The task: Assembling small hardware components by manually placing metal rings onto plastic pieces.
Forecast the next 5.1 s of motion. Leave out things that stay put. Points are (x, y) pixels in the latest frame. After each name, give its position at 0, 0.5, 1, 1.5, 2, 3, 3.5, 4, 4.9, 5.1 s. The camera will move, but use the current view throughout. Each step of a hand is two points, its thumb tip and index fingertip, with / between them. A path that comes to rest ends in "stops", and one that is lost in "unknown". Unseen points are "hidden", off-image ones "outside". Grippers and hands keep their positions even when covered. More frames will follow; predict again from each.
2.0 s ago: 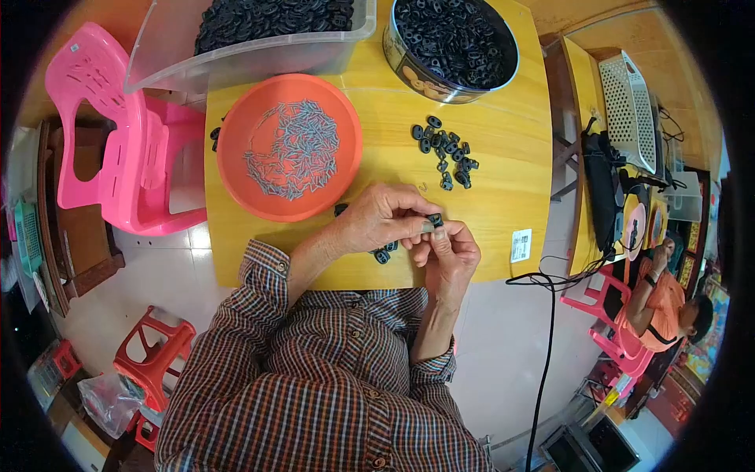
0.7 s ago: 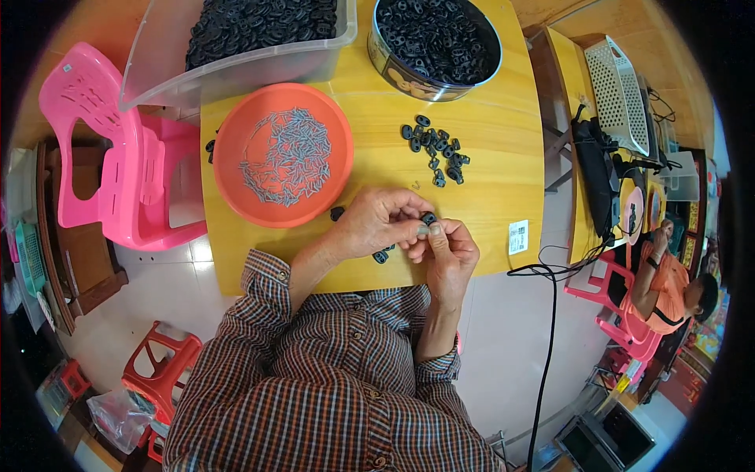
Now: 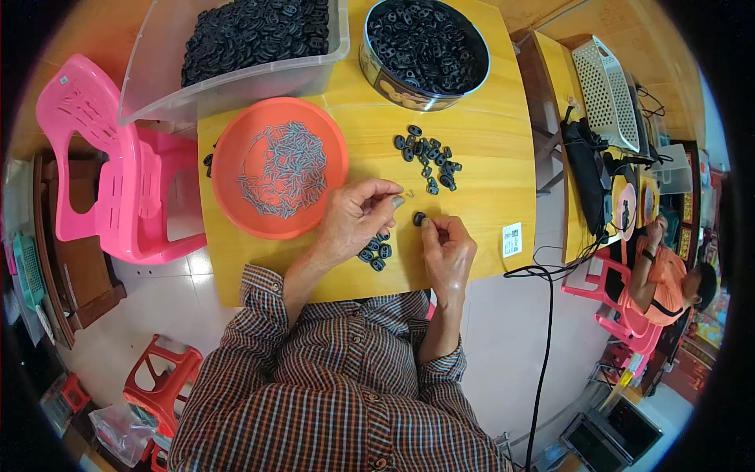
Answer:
black oval plastic piece: (446, 179) (446, 179) (444, 189) (424, 212) (418, 219) (436, 214) (429, 208) (426, 209) (430, 204) (430, 204)
left hand: (396, 203)/(399, 193) (396, 203)/(399, 194) (397, 203)/(399, 196) (404, 211)/(412, 198) (406, 218)/(415, 211) (390, 203)/(399, 191) (387, 205)/(391, 197) (389, 212)/(393, 206) (411, 224)/(414, 227) (411, 221)/(415, 226)
right hand: (430, 221)/(431, 227) (455, 197)/(457, 189) (448, 197)/(453, 193) (430, 219)/(440, 212) (420, 226)/(431, 216) (436, 225)/(442, 220) (434, 214)/(438, 212) (432, 214)/(436, 209) (423, 228)/(427, 222) (422, 226)/(426, 220)

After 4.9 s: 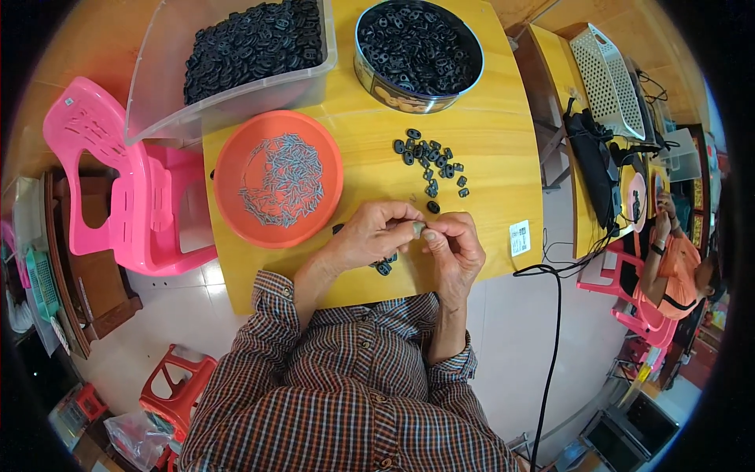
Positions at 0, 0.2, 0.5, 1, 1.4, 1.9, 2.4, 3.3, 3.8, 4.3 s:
small black plastic insert: (431, 191) (431, 191) (431, 191) (431, 192) (428, 211) (423, 209) stops
left hand: (415, 228)/(419, 230) (415, 224)/(420, 229) (412, 213)/(415, 213) (407, 206)/(409, 206) (406, 207)/(413, 208) stops
right hand: (427, 231)/(431, 225) (427, 229)/(430, 222) (441, 206)/(444, 201) (439, 199)/(443, 199) (440, 212)/(436, 214) (432, 216)/(427, 214) (429, 216)/(425, 216) (424, 216)/(424, 223) stops

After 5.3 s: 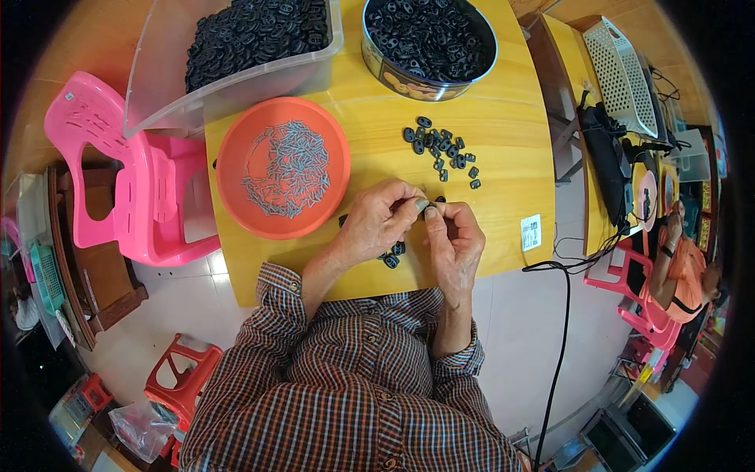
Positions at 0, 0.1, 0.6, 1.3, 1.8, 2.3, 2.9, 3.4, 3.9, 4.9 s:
black oval plastic piece: (426, 213) (426, 213) (426, 213) (426, 213) (426, 213) (426, 213) (426, 213) (426, 213) (429, 213) (441, 209)
small black plastic insert: (429, 205) (431, 205) (434, 205) (430, 207) (428, 209) (443, 215) (463, 214) stops
left hand: (415, 202)/(418, 203) (417, 202)/(421, 203) (419, 203)/(420, 202) (418, 201)/(424, 195) (416, 208)/(423, 192) (415, 208)/(422, 196) (412, 190)/(414, 183) (423, 191)/(428, 184) (420, 217)/(425, 206) (433, 209)/(436, 197)
right hand: (432, 212)/(433, 216) (434, 211)/(434, 215) (439, 209)/(434, 213) (431, 214)/(437, 204) (433, 221)/(438, 208) (443, 222)/(443, 218) (467, 218)/(461, 219) (466, 217)/(460, 218) unknown

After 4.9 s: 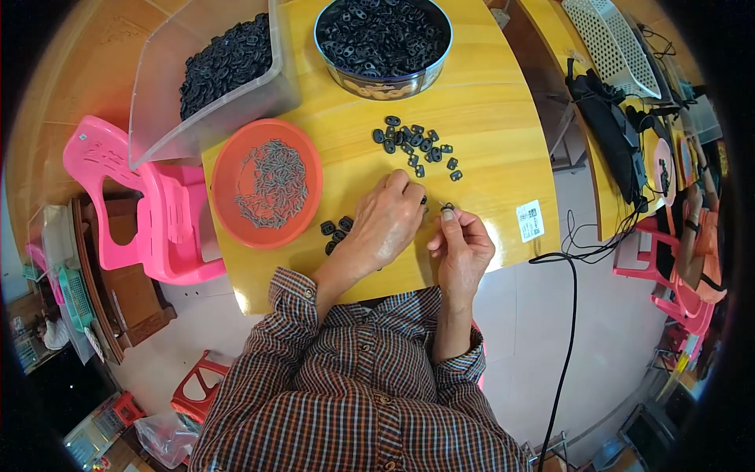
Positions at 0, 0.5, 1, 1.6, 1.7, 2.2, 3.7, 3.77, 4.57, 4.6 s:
left hand: (417, 208)/(418, 195) (417, 206)/(427, 190) (422, 213)/(428, 193) (420, 214)/(428, 200) (422, 213)/(430, 200) (424, 213)/(431, 193) (421, 212)/(434, 197) stops
right hand: (451, 213)/(446, 213) (456, 214)/(448, 218) (456, 216)/(449, 217) (454, 219)/(454, 211) (454, 218)/(453, 211) (455, 219)/(452, 213) (443, 219)/(441, 224) stops

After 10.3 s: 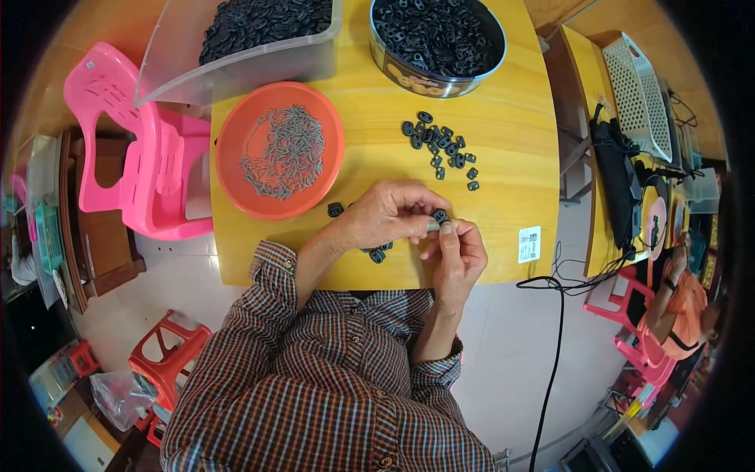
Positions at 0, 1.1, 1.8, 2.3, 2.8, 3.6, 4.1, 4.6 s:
black oval plastic piece: (439, 216) (439, 219) (440, 218) (438, 219) (438, 224) (435, 230) (437, 223) (428, 231)
left hand: (430, 224)/(445, 208) (428, 226)/(448, 213) (428, 223)/(446, 211) (426, 225)/(446, 213) (425, 227)/(446, 216) (424, 234)/(443, 224) (427, 231)/(444, 214) (420, 237)/(435, 226)
right hand: (449, 225)/(443, 228) (449, 226)/(445, 232) (450, 227)/(442, 231) (446, 228)/(446, 229) (444, 231)/(443, 233) (441, 236)/(440, 238) (448, 230)/(438, 228) (435, 239)/(436, 246)

